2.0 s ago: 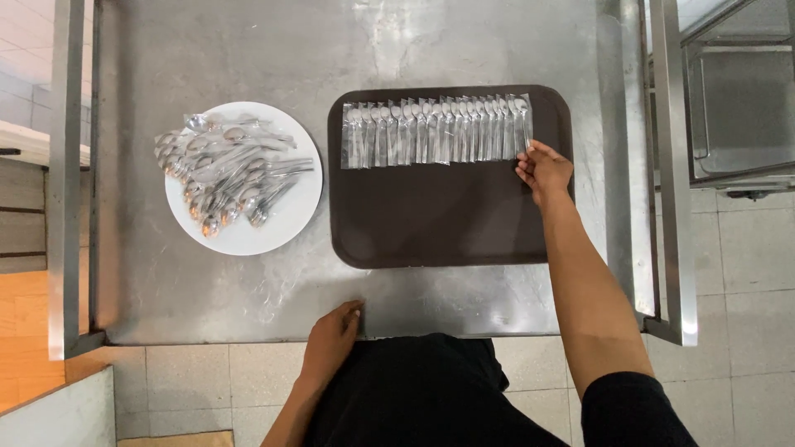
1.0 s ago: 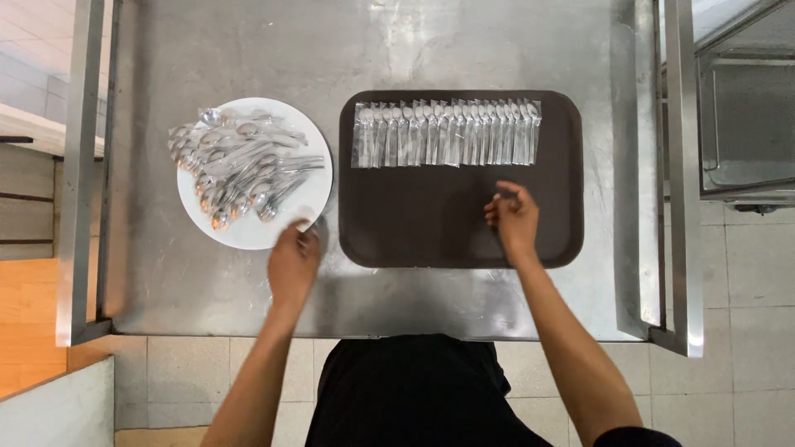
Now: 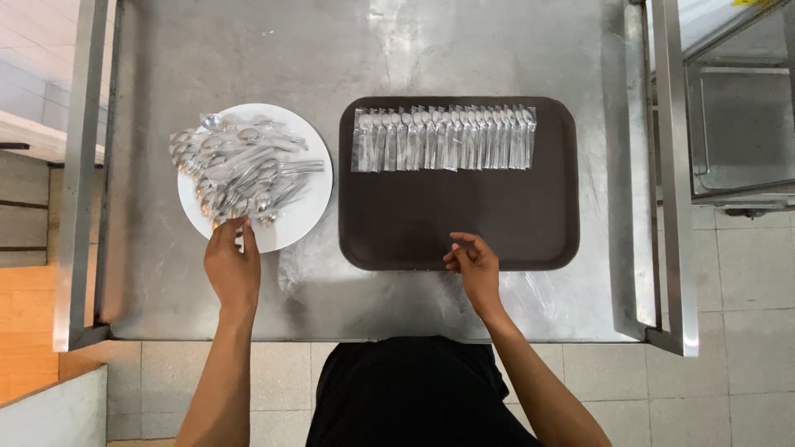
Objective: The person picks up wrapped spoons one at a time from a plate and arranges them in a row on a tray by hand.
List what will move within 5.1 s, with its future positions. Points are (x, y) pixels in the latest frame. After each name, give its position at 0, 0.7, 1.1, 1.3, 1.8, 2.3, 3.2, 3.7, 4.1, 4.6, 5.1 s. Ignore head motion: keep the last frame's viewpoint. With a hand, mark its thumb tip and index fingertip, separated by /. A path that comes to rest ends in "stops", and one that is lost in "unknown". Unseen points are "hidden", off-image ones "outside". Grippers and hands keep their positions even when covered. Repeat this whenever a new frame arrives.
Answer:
plastic-wrapped metal spoon: (255, 199) (404, 251) (425, 248) (427, 249) (422, 242) (423, 240) (424, 235) (426, 241) stops
left hand: (246, 225)/(246, 221) (375, 262)/(375, 252) (381, 252)/(374, 233) (387, 249)/(387, 231) (367, 237)/(382, 229) (352, 229)/(384, 224) (390, 249)/(388, 232) (380, 242)/(385, 241) (354, 228)/(384, 232) stops
right hand: (456, 246)/(451, 236) (437, 242)/(430, 226) (455, 242)/(458, 223) (454, 242)/(459, 222) (483, 232)/(478, 219) (491, 232)/(482, 214) (461, 243)/(464, 233) (465, 241)/(464, 233) (493, 231)/(470, 219) (494, 233)/(473, 219) (466, 245)/(468, 224)

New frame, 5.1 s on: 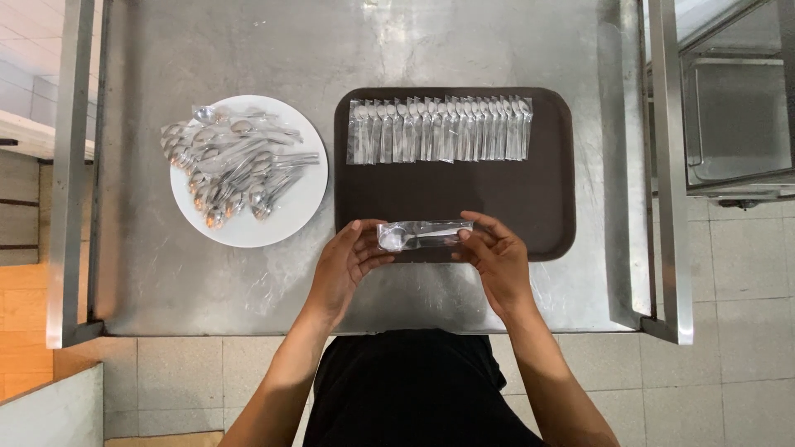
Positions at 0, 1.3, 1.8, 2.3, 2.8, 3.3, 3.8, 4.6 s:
left hand: (355, 221)/(385, 224) (390, 193)/(413, 192) (402, 205)/(414, 192) (414, 225)/(414, 190) (417, 228)/(407, 184) (402, 196)/(421, 195) (401, 201)/(418, 198) (381, 185)/(416, 196)
right hand: (463, 236)/(465, 215) (453, 239)/(427, 246) (449, 242)/(426, 246) (439, 252)/(423, 247) (425, 261)/(422, 247) (425, 258)/(427, 242) (433, 251)/(427, 245) (431, 261)/(424, 249)

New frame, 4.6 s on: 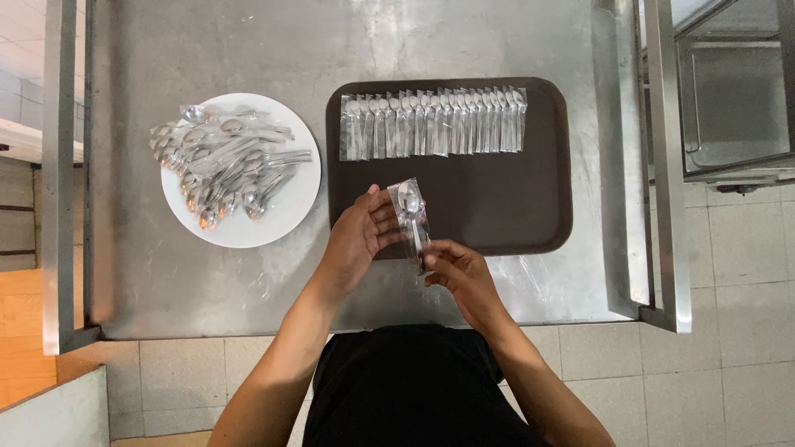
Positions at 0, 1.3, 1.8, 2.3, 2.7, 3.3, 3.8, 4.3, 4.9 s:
plastic-wrapped metal spoon: (414, 228) (424, 213) (427, 209) (425, 207) (429, 202) (511, 154) (534, 124) stops
left hand: (374, 183)/(409, 193) (338, 290)/(324, 276) (348, 318)/(327, 283) stops
right hand: (427, 258)/(420, 246) (423, 263)/(426, 240) (427, 260)/(431, 235) (425, 260)/(430, 235) (432, 250)/(434, 227) (507, 190)/(510, 173) (532, 149)/(535, 140) (532, 144)/(535, 133) (535, 143)/(538, 135)

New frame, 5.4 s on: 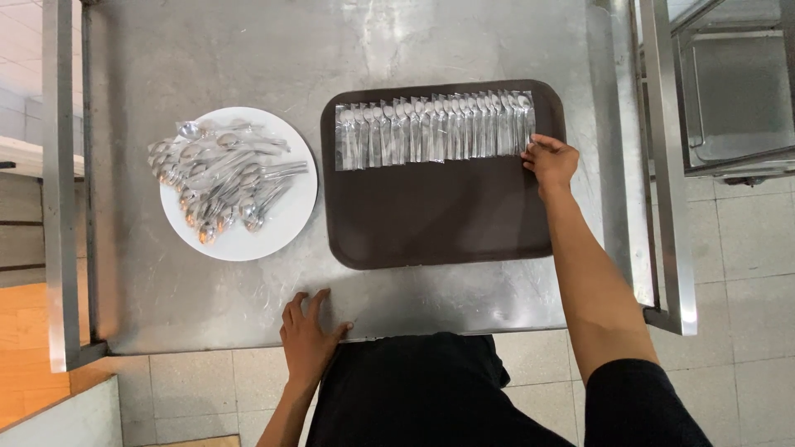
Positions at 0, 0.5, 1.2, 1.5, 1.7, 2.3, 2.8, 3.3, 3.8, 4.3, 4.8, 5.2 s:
plastic-wrapped metal spoon: hidden hidden hidden hidden hidden (238, 195) (244, 212) (270, 234) (406, 272) (431, 257) (415, 260) (414, 259)
left hand: (350, 324)/(324, 290) (350, 324)/(325, 291) (351, 324)/(325, 290) (346, 325)/(325, 291) (309, 289)/(307, 279) (240, 225)/(232, 210) (238, 238)/(235, 237) (270, 245)/(268, 245) (397, 280)/(402, 282) (367, 259)/(384, 244) (350, 256)/(377, 247) (350, 257)/(378, 248)
right hand: (530, 143)/(531, 137) (531, 146)/(535, 135) (522, 148)/(528, 127) (521, 145)/(529, 127) (510, 168)/(516, 154) (468, 255)/(465, 243) (459, 250)/(454, 238) (433, 257)/(426, 248) (425, 256)/(422, 251) (455, 250)/(461, 227) (470, 239)/(454, 218) (472, 240)/(455, 216)

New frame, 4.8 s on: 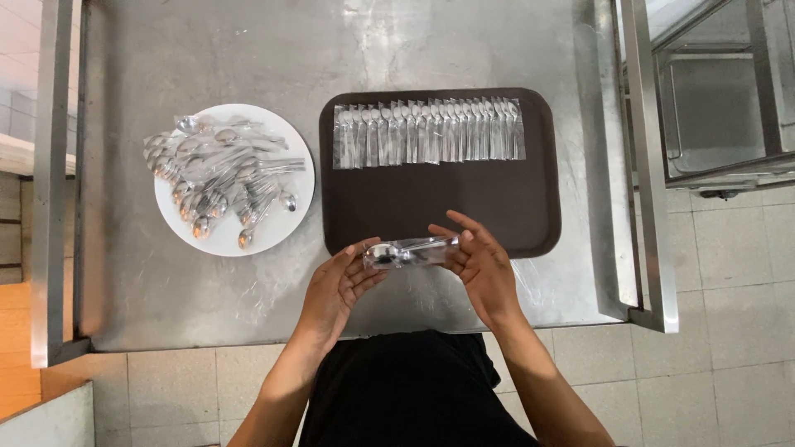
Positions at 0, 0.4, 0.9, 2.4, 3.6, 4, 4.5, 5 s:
left hand: (350, 247)/(375, 240) (350, 248)/(376, 241) (354, 250)/(374, 239) (363, 252)/(377, 250) (347, 245)/(375, 254) (354, 249)/(379, 255) (368, 233)/(397, 233) (384, 222)/(408, 216)
right hand: (467, 232)/(451, 213) (468, 233)/(451, 212) (465, 237)/(452, 210) (453, 239)/(444, 229) (462, 238)/(446, 227) (447, 247)/(445, 229) (438, 255)/(444, 234) (422, 268)/(429, 251)

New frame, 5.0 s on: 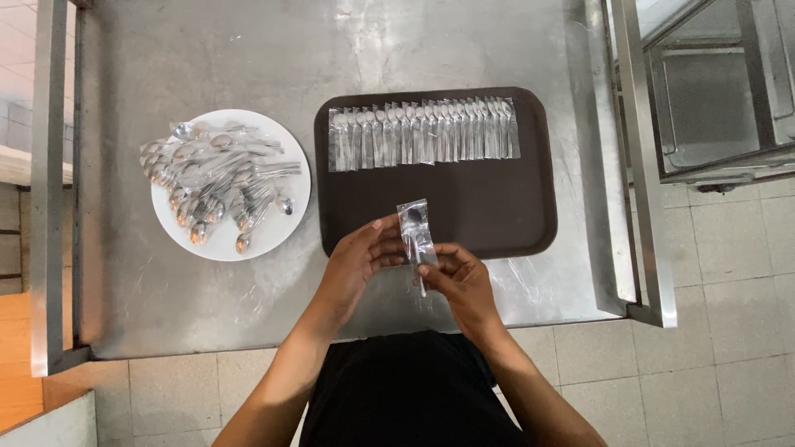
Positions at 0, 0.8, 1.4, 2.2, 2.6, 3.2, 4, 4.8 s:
plastic-wrapped metal spoon: (419, 245) (411, 250) (411, 251) (409, 246) (405, 244) (404, 246) (402, 243) (409, 234)
left hand: (379, 223)/(403, 217) (383, 230)/(398, 220) (400, 248)/(396, 217) (387, 228)/(406, 233) (400, 236)/(406, 236) (386, 236)/(398, 235) (384, 234)/(396, 235) (368, 239)/(385, 235)
right hand: (418, 268)/(425, 251) (417, 263)/(417, 252) (406, 282)/(415, 259) (403, 281)/(414, 256) (402, 281)/(411, 254) (423, 259)/(420, 264) (406, 282)/(409, 264) (412, 278)/(417, 257)

